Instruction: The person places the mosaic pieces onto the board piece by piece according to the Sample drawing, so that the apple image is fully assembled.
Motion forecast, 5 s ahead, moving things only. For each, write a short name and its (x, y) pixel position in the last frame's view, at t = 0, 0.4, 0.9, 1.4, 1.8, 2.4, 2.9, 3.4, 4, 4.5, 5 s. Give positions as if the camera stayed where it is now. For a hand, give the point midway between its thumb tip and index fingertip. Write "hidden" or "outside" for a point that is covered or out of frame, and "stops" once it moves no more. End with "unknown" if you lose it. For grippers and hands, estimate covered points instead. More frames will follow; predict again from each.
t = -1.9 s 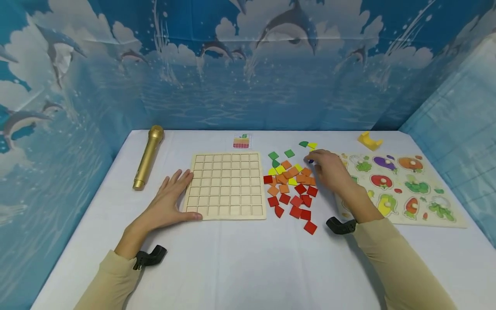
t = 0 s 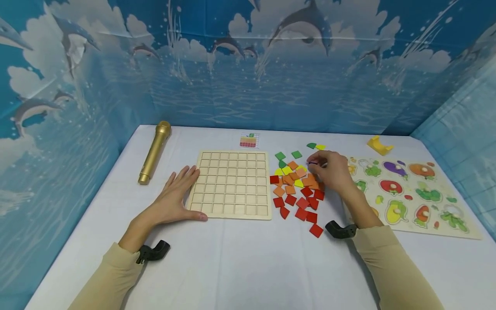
blue semicircle mosaic piece: (309, 163) (290, 158) (258, 157) (237, 156) hidden hidden hidden hidden (224, 163) stops
right hand: (317, 163) (298, 158) (266, 158) (245, 157) (232, 160) (231, 161) (230, 161) (230, 158) (263, 152) (288, 162) (288, 164)

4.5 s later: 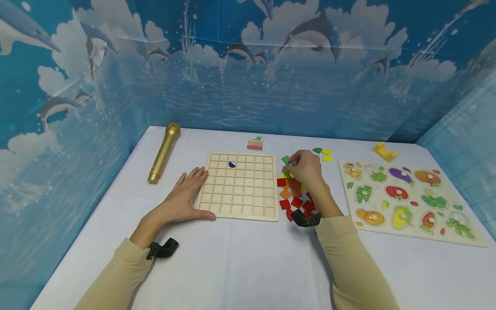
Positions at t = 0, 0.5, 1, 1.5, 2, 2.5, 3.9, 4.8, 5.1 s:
green quarter-circle mosaic piece: (288, 167) (289, 166) (287, 163) (279, 159) (267, 163) (244, 157) stops
right hand: (295, 165) (294, 167) (293, 164) (286, 160) (275, 159) (254, 153) (262, 151) (291, 153) (291, 157)

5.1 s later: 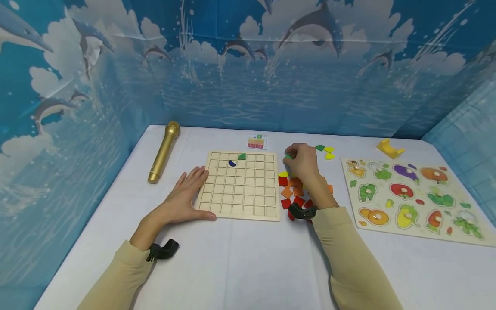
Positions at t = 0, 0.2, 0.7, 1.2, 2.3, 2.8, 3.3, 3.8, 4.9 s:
green square mosaic piece: (289, 157) (288, 156) (275, 156) (259, 158) (250, 156) stops
right hand: (293, 156) (293, 156) (278, 154) (262, 157) (258, 155) (258, 152) (277, 148) (310, 152) (309, 157)

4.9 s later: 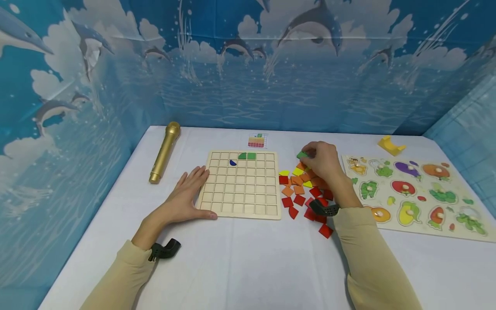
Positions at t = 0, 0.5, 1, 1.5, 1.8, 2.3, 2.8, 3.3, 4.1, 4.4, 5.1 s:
green square mosaic piece: (301, 156) (287, 155) (264, 159) (251, 164) (251, 163) (251, 163) (249, 162) (242, 162) stops
right hand: (309, 155) (295, 155) (270, 159) (257, 164) (256, 164) (257, 164) (255, 158) (250, 158) (257, 157) (279, 151) (319, 146)

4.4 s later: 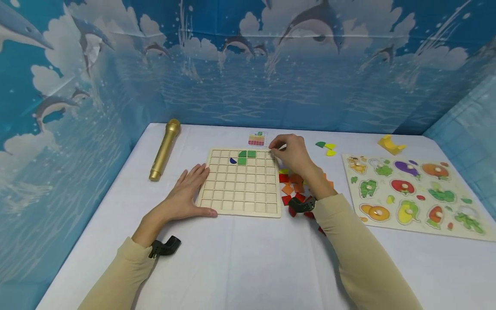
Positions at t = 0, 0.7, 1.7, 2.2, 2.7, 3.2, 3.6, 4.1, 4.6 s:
green quarter-circle mosaic piece: (321, 145) (319, 144) (319, 153) (302, 152) (272, 158) (253, 160) (250, 161) (250, 161) (254, 160)
right hand: (279, 149) (320, 145) (323, 154) (310, 148) (282, 153) (263, 157) (261, 158) (260, 158) (281, 155)

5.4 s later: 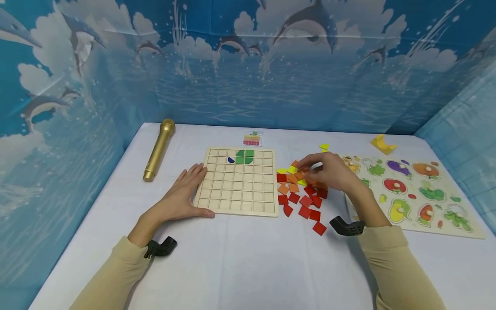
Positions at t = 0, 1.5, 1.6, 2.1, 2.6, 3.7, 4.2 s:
orange square mosaic piece: (305, 171) (292, 173) (287, 171) (246, 172) (220, 173) (209, 174) (208, 175)
right hand: (308, 173) (295, 174) (291, 173) (250, 174) (224, 174) (213, 173) (221, 171)

